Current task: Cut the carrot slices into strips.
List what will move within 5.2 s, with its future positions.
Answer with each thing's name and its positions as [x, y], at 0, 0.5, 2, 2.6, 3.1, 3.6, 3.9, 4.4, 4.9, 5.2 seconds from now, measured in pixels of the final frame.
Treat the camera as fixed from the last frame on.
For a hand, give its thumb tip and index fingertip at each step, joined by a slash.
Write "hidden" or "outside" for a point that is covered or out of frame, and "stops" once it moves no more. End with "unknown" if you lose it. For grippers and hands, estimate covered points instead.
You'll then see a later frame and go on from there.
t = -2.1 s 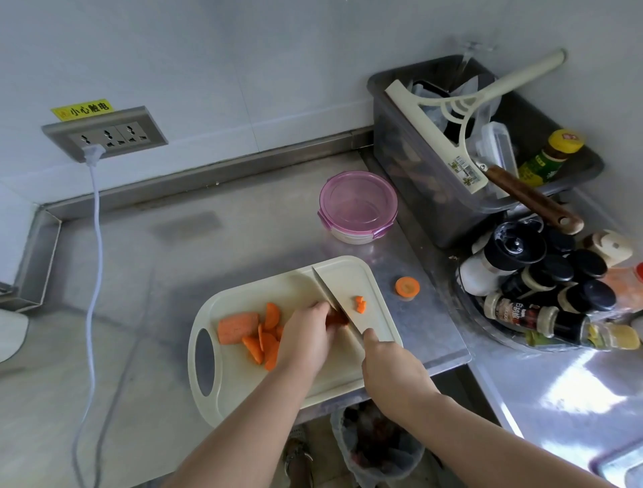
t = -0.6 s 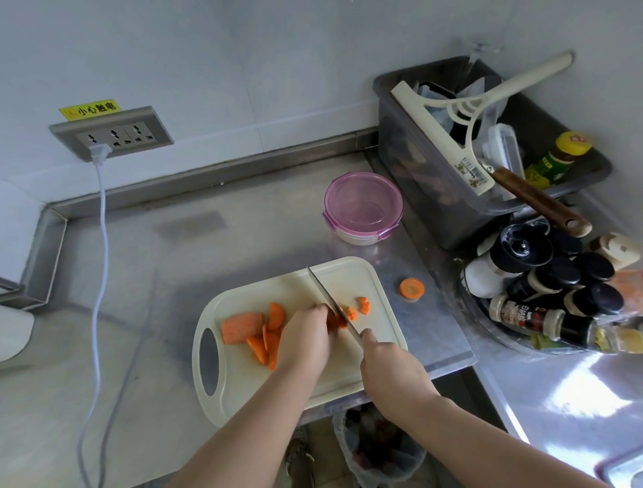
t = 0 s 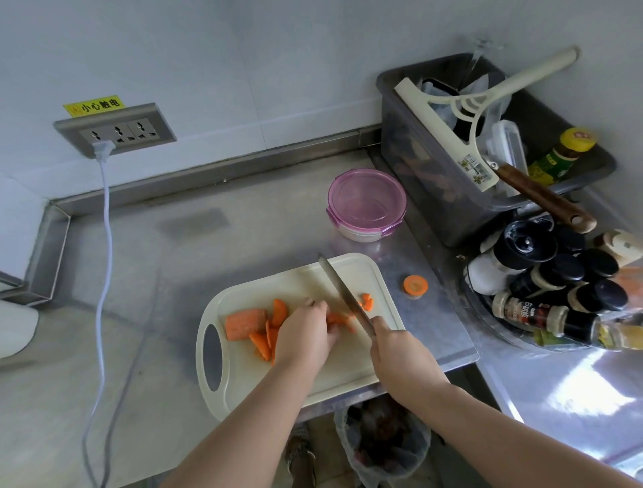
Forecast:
kitchen knife with black handle: [352, 303] [348, 310] [350, 307] [342, 312] [341, 311] [331, 310] [345, 305] [363, 299] [366, 321] [378, 322]
bunch of small carrot pieces: [339, 319] [338, 319] [342, 318] [337, 318] [335, 318] [333, 318] [338, 314] [352, 307] [361, 302] [354, 307]
left hand: [335, 316]/[326, 309] [324, 319]/[324, 313] [337, 316]/[332, 309] [335, 316]/[324, 312] [326, 313]/[324, 311] [317, 312]/[312, 312] [330, 314]/[326, 311] [296, 288]/[300, 282] [330, 298]/[356, 303] [304, 258]/[328, 246]
right hand: [387, 341]/[374, 322] [381, 348]/[370, 331] [384, 346]/[375, 332] [373, 354]/[365, 323] [371, 347]/[364, 331] [367, 356]/[354, 326] [368, 334]/[361, 329] [387, 319]/[379, 305] [394, 323]/[376, 300] [383, 318]/[378, 315]

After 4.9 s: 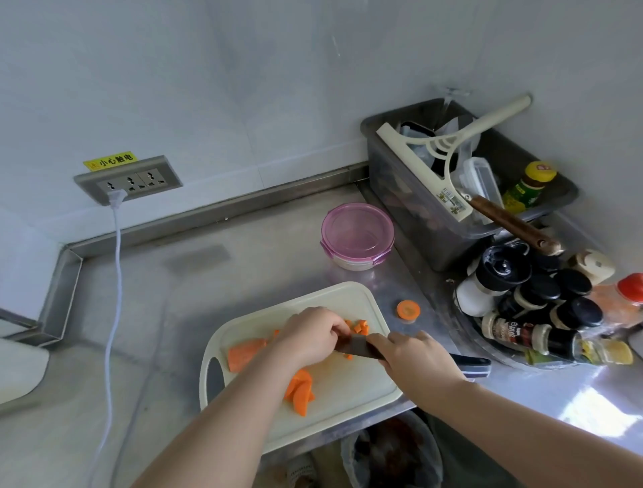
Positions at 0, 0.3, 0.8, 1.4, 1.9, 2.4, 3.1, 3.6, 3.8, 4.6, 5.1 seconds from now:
kitchen knife with black handle: [362, 347] [373, 347] [368, 310] [349, 360] [342, 329] [338, 326] [343, 334] [345, 331] [357, 327] [365, 333] [360, 341]
bunch of small carrot pieces: [356, 329] [350, 334] [353, 336] [338, 348] stops
half-round carrot slice: hidden hidden hidden hidden hidden hidden [289, 381] [317, 368] [328, 365] [339, 370] [328, 366]
left hand: [326, 326]/[351, 330] [300, 289]/[322, 276] [343, 356]/[346, 308] [276, 353]/[276, 349] [297, 369]/[301, 350] [243, 360]/[241, 346] [296, 381]/[286, 366] [317, 362]/[316, 366] [323, 355]/[322, 353] [341, 369]/[330, 350] [308, 368]/[325, 345]
right hand: [388, 347]/[371, 326] [377, 343]/[372, 341] [381, 332]/[377, 344] [379, 375]/[385, 389] [363, 342]/[367, 358] [365, 344]/[364, 358] [372, 351]/[374, 364] [375, 348]/[376, 362] [383, 345]/[389, 360] [391, 350]/[396, 365] [386, 358]/[390, 373]

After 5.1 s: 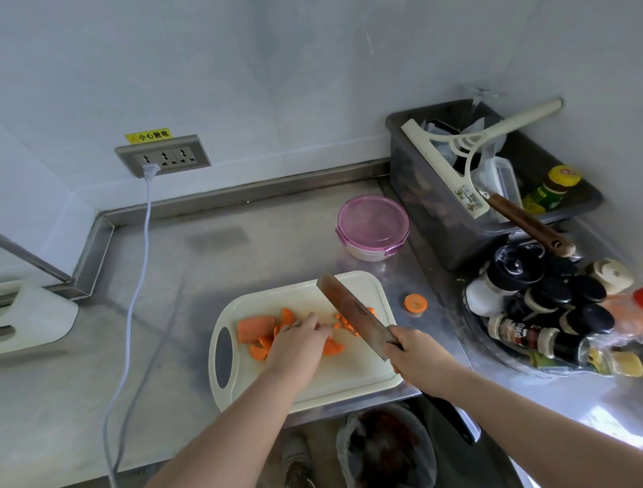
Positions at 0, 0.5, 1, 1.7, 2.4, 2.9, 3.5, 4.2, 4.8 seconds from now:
kitchen knife with black handle: [365, 324] [360, 321] [352, 326] [356, 320] [340, 331] [335, 329] [336, 327] [333, 320] [333, 320]
half-round carrot slice: [332, 346] [329, 343] [319, 341] [319, 341] [328, 333] [328, 334] [329, 332] stops
left hand: [312, 346]/[330, 327] [315, 337]/[323, 331] [269, 320]/[273, 316] [312, 336]/[309, 328] [314, 334]/[318, 320] [319, 330]/[318, 324] [319, 329]/[320, 323] [327, 332]/[328, 326] [328, 332]/[329, 326]
right hand: [389, 343]/[391, 357] [383, 340]/[382, 354] [372, 344]/[369, 353] [381, 344]/[379, 353] [353, 356]/[352, 359] [348, 357]/[347, 355] [350, 354]/[347, 347] [359, 352]/[349, 334] [360, 359]/[353, 334]

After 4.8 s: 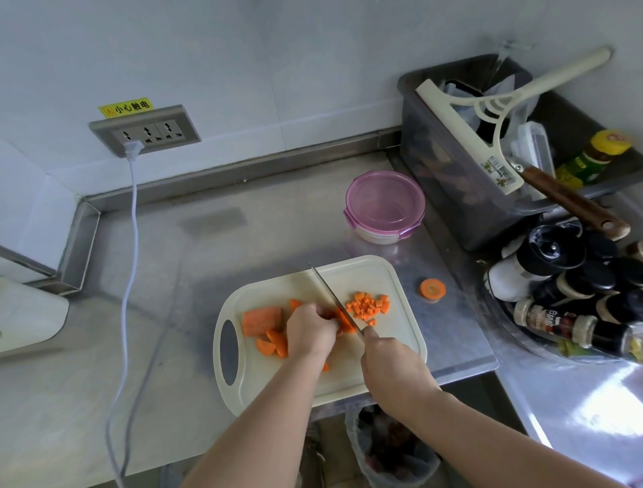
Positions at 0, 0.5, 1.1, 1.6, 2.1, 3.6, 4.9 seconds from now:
kitchen knife with black handle: [345, 310] [342, 310] [343, 314] [341, 313] [342, 312] [342, 310] [384, 369]
half-round carrot slice: [344, 321] [343, 321] [343, 322] [343, 323] [341, 324] [339, 323] [360, 344]
left hand: [340, 322]/[340, 316] [336, 319]/[337, 317] [338, 319]/[338, 318] [338, 319]/[337, 319] [333, 316]/[334, 319] [333, 320]/[331, 319] [363, 347]/[366, 336]
right hand: [375, 351]/[366, 324] [373, 349]/[365, 327] [368, 347]/[363, 339] [371, 350]/[364, 334] [370, 351]/[364, 332] [369, 338]/[362, 328] [464, 391]/[423, 368]

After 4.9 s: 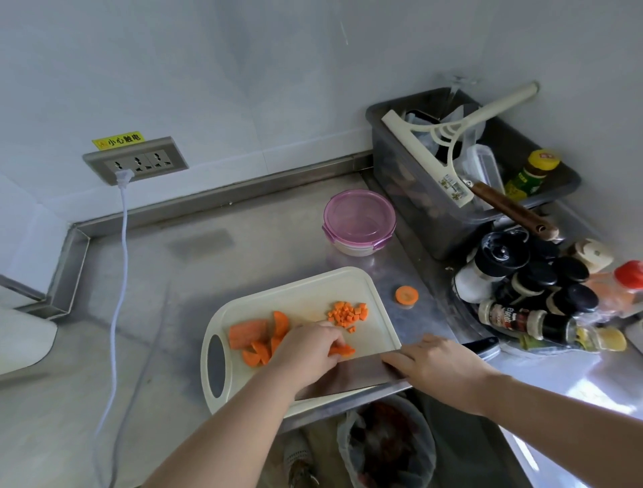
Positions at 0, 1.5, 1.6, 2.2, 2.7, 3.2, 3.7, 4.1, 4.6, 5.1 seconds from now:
kitchen knife with black handle: [364, 372] [365, 355] [364, 354] [373, 349] [368, 351] [362, 352] [357, 345] [357, 343] [357, 344] [352, 343]
left hand: [343, 352]/[347, 342] [341, 350]/[334, 330] [324, 336]/[321, 322] [319, 327]/[322, 319] [339, 349]/[334, 341] [334, 349]/[326, 330] [329, 348]/[322, 326] [333, 340]/[326, 326] [333, 344]/[328, 330] [336, 337]/[330, 332]
right hand: [438, 389]/[400, 369] [389, 374]/[386, 382] [389, 373]/[388, 384] [398, 367]/[404, 385] [393, 370]/[400, 388] [384, 369]/[383, 381] [379, 360]/[379, 371] [378, 361]/[374, 370] [377, 360]/[374, 366] [373, 363]/[370, 365]

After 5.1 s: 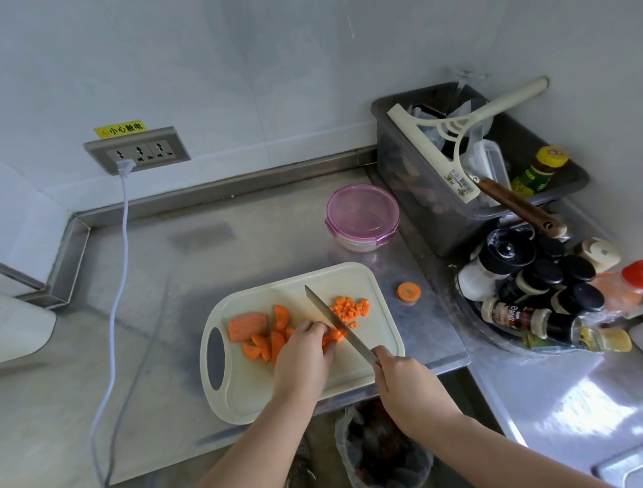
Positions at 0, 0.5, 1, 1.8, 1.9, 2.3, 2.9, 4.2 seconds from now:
kitchen knife with black handle: [353, 338] [348, 340] [346, 340] [342, 331] [347, 323] [341, 337] [337, 341] [345, 333]
left hand: [337, 332]/[331, 327] [333, 332]/[330, 331] [333, 336]/[328, 326] [333, 336]/[329, 332] [335, 335]/[330, 330] [328, 337]/[322, 330] stops
right hand: [374, 359]/[371, 361] [379, 372]/[369, 361] [379, 376]/[367, 360] [368, 355]/[363, 347] [368, 344]/[364, 340] [373, 374]/[363, 350] [365, 368]/[361, 360] [363, 353]/[358, 351]

